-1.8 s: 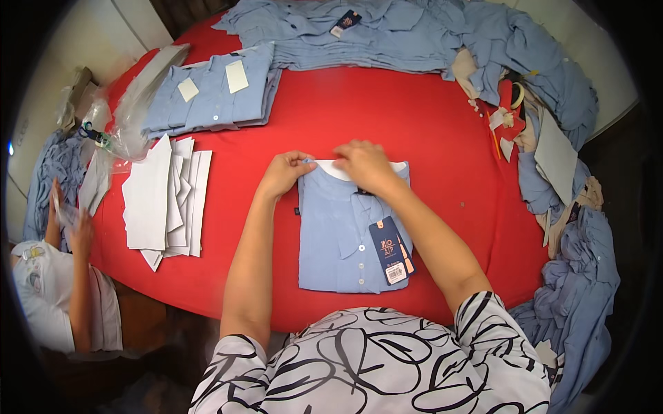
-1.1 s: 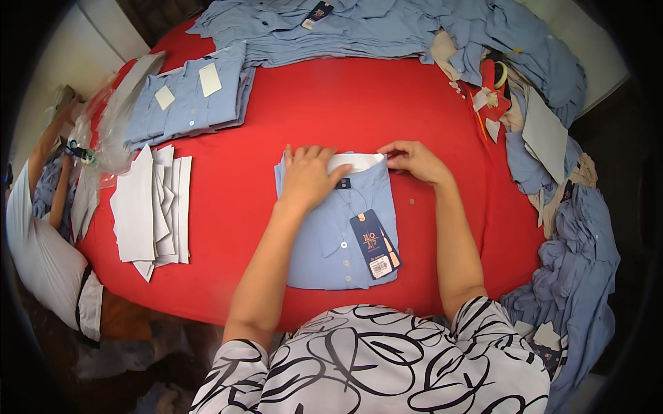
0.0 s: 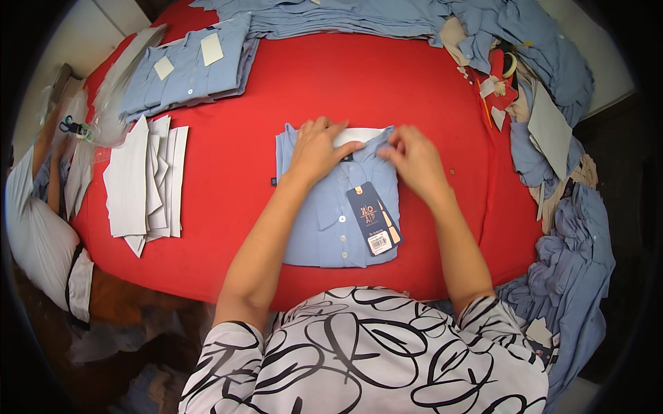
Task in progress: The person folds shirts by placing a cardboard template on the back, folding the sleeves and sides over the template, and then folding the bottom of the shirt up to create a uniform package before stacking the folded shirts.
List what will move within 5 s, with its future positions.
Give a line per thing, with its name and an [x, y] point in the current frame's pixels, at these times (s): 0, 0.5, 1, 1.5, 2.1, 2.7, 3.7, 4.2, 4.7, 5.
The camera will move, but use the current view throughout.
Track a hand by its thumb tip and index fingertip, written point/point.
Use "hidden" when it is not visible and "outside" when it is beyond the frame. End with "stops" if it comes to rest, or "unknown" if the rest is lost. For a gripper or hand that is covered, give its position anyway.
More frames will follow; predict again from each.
light blue folded shirt with navy tag: [338, 199] [338, 198] [337, 198] [295, 165] [224, 51] [206, 54] stops
light blue buttoned shirt with hang tag: [326, 6] [326, 6] [326, 6] [326, 6] [326, 6] [326, 6] [389, 139] [383, 149] [412, 216] [437, 261]
left hand: [354, 144]/[343, 122] [287, 156]/[277, 162] [294, 144]/[282, 144] [261, 131]/[262, 112] [204, 41]/[212, 31] [221, 39]/[215, 25] [349, 122]/[348, 93] [316, 201]/[308, 180] [394, 143]/[394, 116] [306, 224]/[298, 212]
right hand: [381, 156]/[393, 146] [370, 182]/[373, 184] [389, 146]/[393, 139] [378, 127]/[369, 99] [255, 27]/[256, 12] [400, 20]/[402, 12] [443, 205]/[440, 198] [382, 211]/[388, 202] [485, 398]/[480, 387] [579, 327]/[577, 323]

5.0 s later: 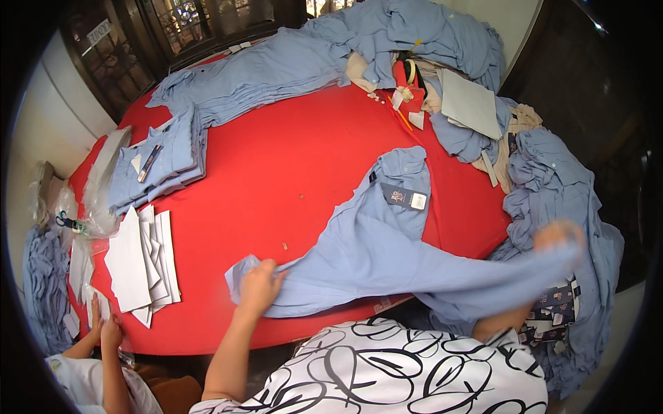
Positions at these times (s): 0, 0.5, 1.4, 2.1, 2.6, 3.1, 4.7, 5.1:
light blue buttoned shirt with hang tag: [388, 254] [237, 98] [315, 242] [311, 223] [300, 226] [316, 234] [293, 225] [290, 225]
tan and white cardboard sheet: [469, 103] [469, 103] [469, 103] [469, 103] [465, 97] [461, 97] [243, 276] [242, 275]
right hand: [562, 237]/[556, 234] [550, 88]/[540, 67] [439, 224]/[444, 212] [389, 103]/[391, 97] [442, 95]/[462, 92] [478, 87]/[481, 83] [250, 226]/[246, 223] [251, 224]/[247, 222]

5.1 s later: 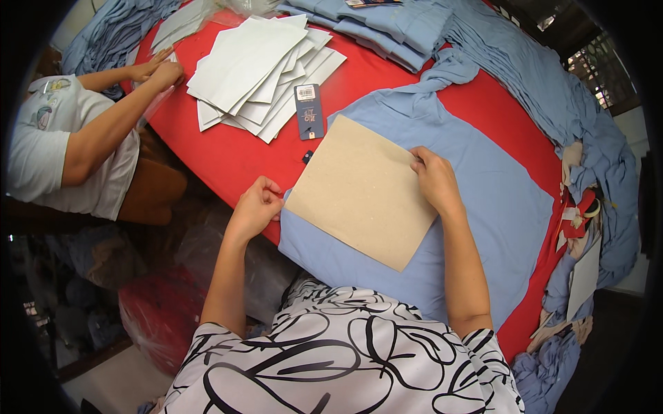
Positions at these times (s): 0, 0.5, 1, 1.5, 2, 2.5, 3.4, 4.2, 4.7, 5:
light blue buttoned shirt with hang tag: [451, 212] [452, 210] [452, 210] [452, 210] [453, 206] [441, 231] [433, 251] [421, 247] [423, 256] [417, 255]
tan and white cardboard sheet: [363, 191] [362, 190] [363, 189] [363, 188] [373, 188] [356, 206] [375, 230] [378, 229] [383, 229] [355, 224]
left hand: [280, 201]/[277, 193] [352, 215]/[347, 191] [359, 219]/[354, 188] [360, 221]/[354, 187] [362, 221]/[355, 183] [358, 217]/[337, 171] [340, 207]/[328, 204] [340, 207]/[351, 181] [335, 202]/[348, 189] [348, 213]/[347, 186]
right hand: [416, 162]/[412, 155] [416, 162]/[412, 156] [415, 163]/[410, 151] [415, 163]/[410, 148] [426, 115]/[433, 106] [348, 184]/[353, 158] [532, 295]/[536, 292] [534, 263]/[541, 267] [361, 299]/[367, 269] [435, 303]/[438, 283]

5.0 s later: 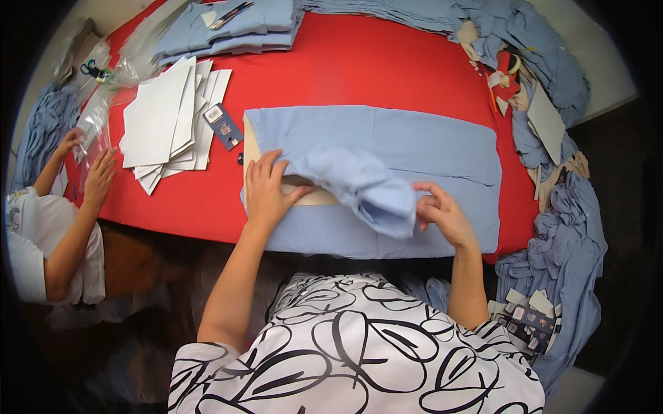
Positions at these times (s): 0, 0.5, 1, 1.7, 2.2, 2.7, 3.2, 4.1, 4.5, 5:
light blue buttoned shirt with hang tag: [375, 181] [375, 183] [371, 182] [369, 180] [381, 159] [384, 159] [371, 157] [370, 147] [373, 147] [369, 173]
tan and white cardboard sheet: [311, 191] [310, 188] [308, 187] [298, 186] [249, 134] [250, 119] [250, 117] [253, 113] [252, 113] [256, 131]
left hand: [300, 186]/[285, 165] [307, 188]/[283, 163] [307, 187]/[281, 161] [257, 152]/[275, 162] [274, 162]/[267, 151] [257, 147]/[257, 136] [259, 144]/[258, 137] [267, 141]/[264, 133] [259, 137]/[259, 132] [308, 140]/[315, 124]
right hand: [418, 211]/[410, 194] [391, 212]/[392, 197] [412, 171]/[417, 168] [339, 228]/[344, 242] [440, 231]/[446, 217] [501, 163]/[503, 160] [484, 133]/[488, 133] [366, 176]/[352, 176] [389, 168]/[370, 156] [484, 172]/[500, 169]

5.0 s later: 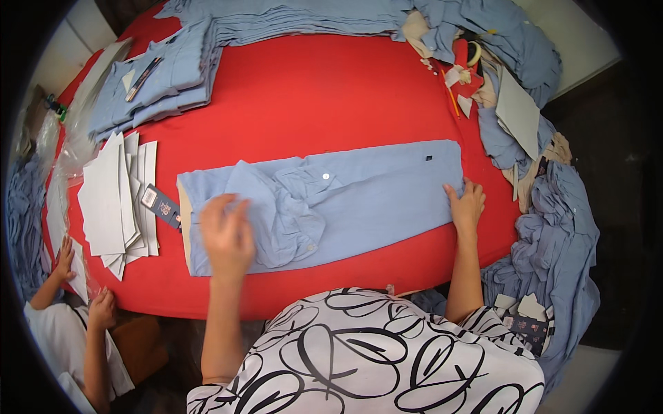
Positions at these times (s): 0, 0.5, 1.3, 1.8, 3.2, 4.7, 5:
light blue buttoned shirt with hang tag: [326, 207] [329, 211] [297, 215] [292, 214] [300, 193] [312, 187] [312, 190]
tan and white cardboard sheet: [184, 217] [184, 217] [184, 217] [184, 217] [242, 225] [303, 250] [302, 254]
left hand: [238, 216]/[240, 198] [302, 217]/[291, 183] [300, 220]/[308, 205] [365, 226]/[346, 199] [270, 245]/[258, 241] [264, 231]/[260, 225] [261, 227]/[257, 232]
right hand: [451, 187]/[469, 179] [459, 208]/[468, 206] [412, 201]/[413, 199] [382, 216]/[386, 205] [348, 155]/[340, 128] [357, 236]/[361, 226] [353, 236]/[360, 240]

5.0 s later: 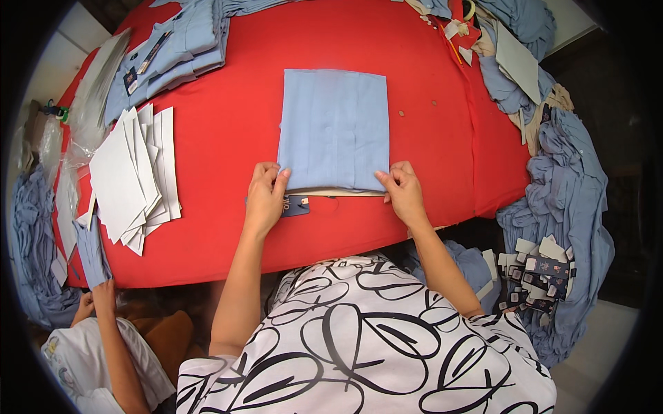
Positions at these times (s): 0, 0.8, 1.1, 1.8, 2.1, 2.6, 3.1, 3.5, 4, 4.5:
light blue buttoned shirt with hang tag: [335, 131] [337, 132] [334, 133] [334, 134] [350, 130] [333, 164] [334, 163] [263, 120] [143, 24] [206, 50]
tan and white cardboard sheet: [331, 193] [336, 194] [335, 195] [341, 195] [355, 133] [326, 100] [324, 96] [229, 63] hidden hidden
left hand: [288, 171]/[283, 178] [301, 182]/[284, 183] [298, 185]/[276, 179] [299, 173]/[277, 148] [268, 139]/[264, 104] [280, 104]/[280, 101] [279, 105]/[278, 100] [185, 96]/[185, 90] unknown
right hand: [378, 174]/[384, 179] [374, 178]/[387, 188] [374, 185]/[392, 181] [378, 200]/[378, 183] [446, 142]/[442, 125] [366, 96]/[362, 94] [379, 109]/[374, 100] [318, 80]/[300, 49] outside [208, 20]/[210, 10]

